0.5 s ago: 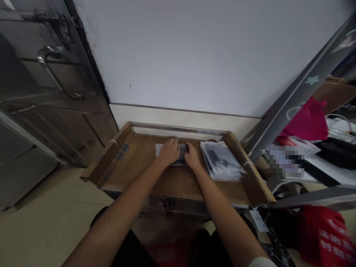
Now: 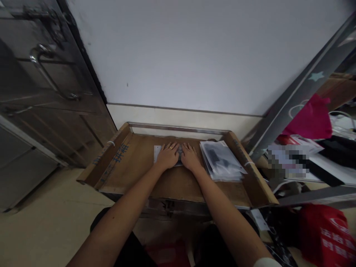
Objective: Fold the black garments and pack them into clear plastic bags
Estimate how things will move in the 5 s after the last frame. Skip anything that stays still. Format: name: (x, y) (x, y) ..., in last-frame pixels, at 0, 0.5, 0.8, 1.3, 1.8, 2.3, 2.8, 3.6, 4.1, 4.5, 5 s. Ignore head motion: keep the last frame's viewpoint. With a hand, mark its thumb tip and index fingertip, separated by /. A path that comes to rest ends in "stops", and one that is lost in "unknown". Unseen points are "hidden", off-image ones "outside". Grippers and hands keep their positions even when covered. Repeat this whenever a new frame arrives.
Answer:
frosted plastic zip bag with logo: (171, 156) (173, 154) (171, 154) (170, 155) (167, 157) (163, 162) (195, 158) (224, 158) stops
left hand: (177, 153)/(180, 145) (169, 148)/(168, 140) (159, 142)/(156, 137) (155, 141)/(155, 144) (154, 142)/(157, 142) (147, 138)/(149, 138) (148, 140)/(150, 139) (149, 141)/(151, 140) (165, 150)/(167, 149) (173, 150)/(175, 150) (170, 148)/(173, 148)
right hand: (183, 153)/(181, 145) (183, 152)/(184, 144) (186, 153)/(186, 145) (187, 152)/(185, 149) (183, 149)/(183, 145) (174, 159)/(173, 156) (210, 166)/(210, 158) (234, 174)/(238, 172) (185, 175)/(183, 165) (186, 155)/(185, 152) (189, 155)/(186, 154)

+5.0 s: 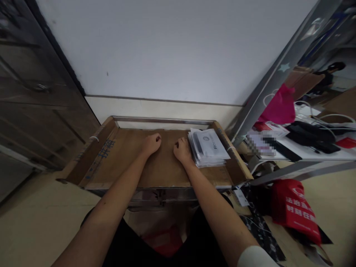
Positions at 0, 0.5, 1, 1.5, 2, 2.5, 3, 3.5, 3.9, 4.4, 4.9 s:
frosted plastic zip bag with logo: (209, 145) (209, 145) (209, 145) (210, 144) (172, 143) (159, 135) (160, 134) (163, 134) (162, 134) (165, 135) (165, 136)
left hand: (159, 140)/(162, 140) (159, 141)/(162, 140) (158, 139)/(160, 138) (198, 142)/(196, 140) (164, 140)/(164, 137) (160, 140)/(159, 138) (171, 145)/(166, 142) (167, 142)/(158, 140) (143, 136)/(138, 136) (160, 148)/(165, 143) (158, 149)/(163, 145)
right hand: (178, 145)/(175, 144) (179, 146)/(175, 145) (176, 158)/(172, 158) (178, 161)/(171, 160) (173, 157)/(169, 153) (168, 138)/(169, 140) (169, 139)/(172, 139) (172, 138)/(175, 138) (175, 138)/(179, 137) (176, 141)/(182, 141) (176, 142)/(178, 138)

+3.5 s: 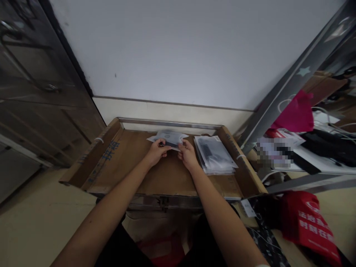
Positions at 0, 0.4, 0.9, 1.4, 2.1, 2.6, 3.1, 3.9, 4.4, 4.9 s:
frosted plastic zip bag with logo: (169, 139) (167, 138) (171, 140) (171, 141) (170, 140) (170, 140) (169, 139) (138, 138) stops
black fabric garment: hidden hidden (172, 148) (172, 151) (169, 156) (171, 161) (167, 165) (174, 164) stops
left hand: (172, 147)/(163, 145) (148, 139)/(142, 140) (165, 152)/(171, 148) (163, 153)/(168, 150) (162, 154)/(166, 147) (162, 160)/(166, 160) (163, 152)/(167, 151) (134, 144)/(136, 144) (155, 147)/(158, 145) (154, 148)/(160, 143)
right hand: (178, 143)/(181, 143) (181, 143)/(185, 142) (182, 146)/(188, 147) (182, 147)/(184, 143) (185, 145)/(183, 143) (184, 145)/(181, 143) (173, 158)/(183, 141) (185, 159)/(180, 154) (186, 157)/(182, 152) (186, 156)/(182, 150)

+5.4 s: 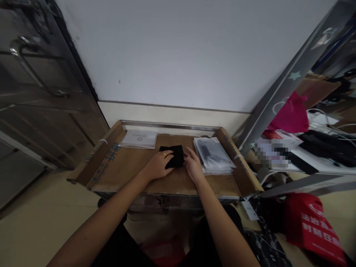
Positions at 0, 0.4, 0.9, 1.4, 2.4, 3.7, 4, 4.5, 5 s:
black fabric garment: (173, 156) (169, 159) (163, 171) (173, 188) (172, 175) (164, 174) (163, 177) stops
frosted plastic zip bag with logo: (213, 154) (213, 154) (213, 154) (213, 154) (213, 154) (213, 154) (213, 154) (211, 152) (187, 145)
left hand: (173, 168)/(176, 157) (160, 149)/(161, 149) (145, 164)/(143, 169) (147, 178)/(154, 173) (152, 162)/(152, 156) (152, 162)/(156, 152) stops
right hand: (185, 158)/(185, 147) (180, 161)/(182, 147) (176, 181)/(171, 175) (199, 188)/(193, 190) (175, 170)/(175, 158) (175, 160)/(177, 150) (179, 165)/(174, 156) (209, 163)/(213, 154) (182, 151)/(177, 147)

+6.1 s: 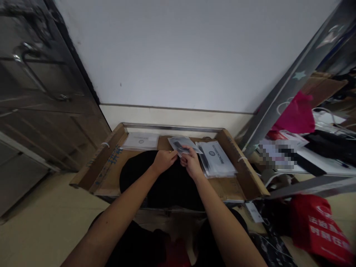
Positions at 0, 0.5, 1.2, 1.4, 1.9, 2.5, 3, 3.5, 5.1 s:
black fabric garment: hidden hidden (179, 153) (178, 153) (178, 153) (179, 153) (176, 154) (177, 156) (179, 162)
left hand: (176, 155)/(176, 156) (160, 144)/(162, 144) (173, 154)/(177, 151) (173, 156)/(176, 145) (172, 152)/(175, 149) (175, 155)/(178, 152) (174, 155)/(176, 148) (173, 155)/(175, 150) (175, 157)/(175, 152)
right hand: (181, 155)/(183, 147) (189, 157)/(188, 149) (189, 154)/(188, 149) (188, 155)/(188, 149) (184, 151)/(185, 146) (186, 150)/(188, 142) stops

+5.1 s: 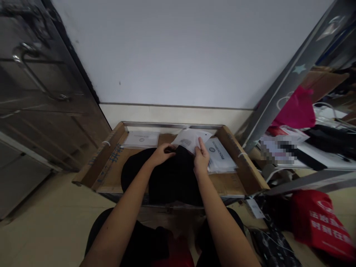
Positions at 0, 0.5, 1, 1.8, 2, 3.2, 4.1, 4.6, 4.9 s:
frosted plastic zip bag with logo: hidden (187, 136) (166, 140) (139, 136) (139, 140) stops
black fabric garment: (179, 159) (179, 161) (176, 165) (176, 165) (176, 165) (178, 168) (171, 162) (170, 168) (170, 173)
left hand: (176, 154)/(175, 149) (177, 153)/(177, 150) (163, 139)/(162, 143) (145, 140)/(141, 140) (157, 144)/(159, 143) (187, 176)/(196, 176) (168, 136)/(173, 135) (154, 147)/(157, 141) (157, 160)/(156, 151)

